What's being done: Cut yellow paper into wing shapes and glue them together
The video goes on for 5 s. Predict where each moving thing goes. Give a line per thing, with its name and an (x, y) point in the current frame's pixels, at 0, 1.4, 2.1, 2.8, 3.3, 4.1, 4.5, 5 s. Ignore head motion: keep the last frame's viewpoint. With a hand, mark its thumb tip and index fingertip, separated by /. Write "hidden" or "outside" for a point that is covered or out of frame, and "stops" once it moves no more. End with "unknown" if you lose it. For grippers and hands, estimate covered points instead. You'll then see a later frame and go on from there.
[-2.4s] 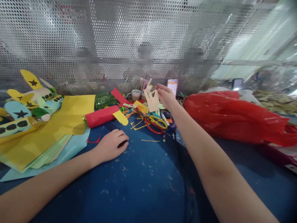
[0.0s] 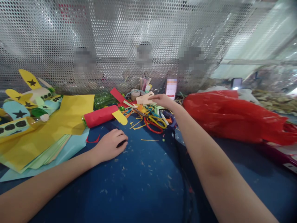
beige paper scrap: (145, 98) (144, 100) (139, 102) stops
red paper-wrapped bottle airplane: (101, 116) (101, 116) (101, 116) (103, 116) (111, 111) (110, 115) (108, 109) (104, 110)
yellow paper sheet: (74, 113) (74, 113) (74, 113) (74, 113) (74, 113) (74, 113) (72, 113) (78, 92)
left hand: (127, 141)/(128, 142) (128, 141)/(128, 142) (125, 140)/(126, 139) (96, 126)/(93, 109) (105, 117)/(97, 106) (87, 120)/(81, 113) (83, 117)/(79, 117) (86, 96)/(85, 94)
right hand: (153, 101)/(150, 101) (152, 100)/(148, 100) (135, 106)/(135, 106) (121, 111)/(125, 119) (129, 104)/(132, 112) (121, 112)/(121, 112) (122, 112)/(118, 104) (114, 105)/(112, 105)

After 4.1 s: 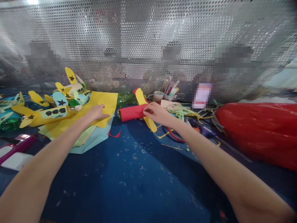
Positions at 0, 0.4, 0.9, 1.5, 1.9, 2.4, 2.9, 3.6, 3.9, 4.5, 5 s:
red paper-wrapped bottle airplane: (134, 113) (132, 107) (131, 108) hidden hidden hidden hidden hidden hidden hidden hidden
yellow paper sheet: (101, 105) (100, 106) (113, 89) (145, 121) (145, 120) (142, 119) (140, 119) (144, 110) (145, 113) (146, 102) (145, 102)
left hand: (110, 115)/(104, 108) (107, 112)/(103, 111) (116, 93)/(114, 91) (141, 122)/(132, 101) (130, 111)/(132, 112) (127, 116)/(131, 115) (125, 115)/(129, 115) (126, 117)/(128, 115) (127, 118)/(129, 116) (110, 101)/(126, 107) (124, 115)/(127, 110)
right hand: (144, 112)/(143, 112) (145, 111)/(141, 103) (140, 104)/(137, 104) (155, 109)/(150, 105) (157, 109)/(152, 104) (158, 104)/(155, 102) (157, 107)/(154, 106) (163, 99)/(161, 99) (165, 100)/(164, 97) (170, 97)/(171, 92) (171, 96)/(170, 93)

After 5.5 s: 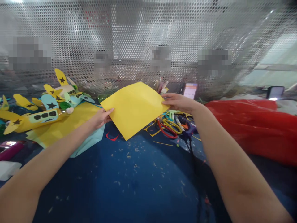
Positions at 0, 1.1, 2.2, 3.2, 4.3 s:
yellow paper sheet: (135, 108) (132, 134) (132, 131) stops
left hand: (115, 109)/(117, 108) (124, 152)/(122, 148) (116, 141)/(118, 137) (116, 139)/(117, 135) (117, 143)/(128, 146)
right hand: (161, 103)/(158, 98) (157, 152)/(153, 144) (151, 140)/(155, 138) (154, 142)/(155, 137) (153, 141)/(151, 142)

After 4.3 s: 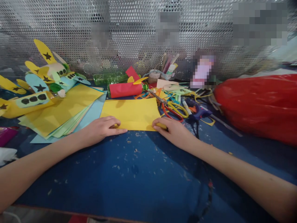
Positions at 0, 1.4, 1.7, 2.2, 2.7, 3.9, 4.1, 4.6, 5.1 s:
left hand: (115, 128)/(127, 131) (116, 128)/(127, 130) (131, 138)/(130, 134) (130, 136)/(133, 132) (133, 137)/(137, 131) (135, 139)/(138, 130) stops
right hand: (156, 126)/(153, 127) (155, 125)/(155, 125) (155, 126)/(155, 125) (156, 125)/(156, 125) (155, 125)/(156, 125) (158, 133)/(160, 136) (163, 130)/(168, 136) (166, 126)/(164, 131) (154, 138)/(144, 131)

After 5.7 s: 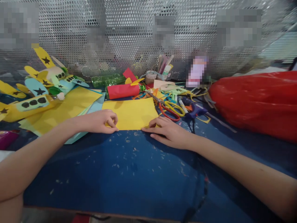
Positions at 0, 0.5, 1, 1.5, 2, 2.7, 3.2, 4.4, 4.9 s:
yellow paper sheet: (130, 114) (128, 115) (128, 114) (132, 115) (130, 99) (130, 108) (137, 118) (129, 99) (122, 90)
left hand: (118, 129)/(111, 134) (101, 127)/(96, 126) unknown
right hand: (152, 134)/(142, 130) (151, 134)/(141, 131) (151, 134)/(142, 131) (151, 129)/(148, 118) (167, 113)/(171, 112) (164, 110)/(161, 110) (164, 109)/(164, 111) (168, 111)/(168, 109) (173, 108)/(172, 102)

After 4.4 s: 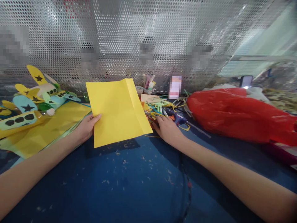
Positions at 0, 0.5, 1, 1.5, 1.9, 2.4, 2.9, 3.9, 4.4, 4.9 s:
yellow paper sheet: (118, 113) (111, 105) (108, 103) (99, 99) (98, 99) (97, 98) (99, 99) (98, 94) stops
red and yellow scissors: (153, 116) (153, 115) (165, 114) (155, 123) (166, 115) (159, 116) (161, 119) (153, 121) (151, 124) (150, 126)
left hand: (104, 116)/(107, 115) (100, 112)/(101, 110) (95, 111)/(98, 108) (90, 109)/(93, 104) (88, 108)/(91, 102) (89, 108)/(91, 103) (90, 109)/(92, 104) (89, 105)/(92, 101) (91, 105)/(94, 101) (92, 105)/(95, 102)
right hand: (154, 123)/(153, 120) (158, 119)/(156, 114) (158, 107)/(158, 115) (154, 110)/(151, 129) (168, 102)/(156, 115) (162, 105)/(151, 117) (167, 106)/(154, 119) (155, 115)/(144, 130) unknown

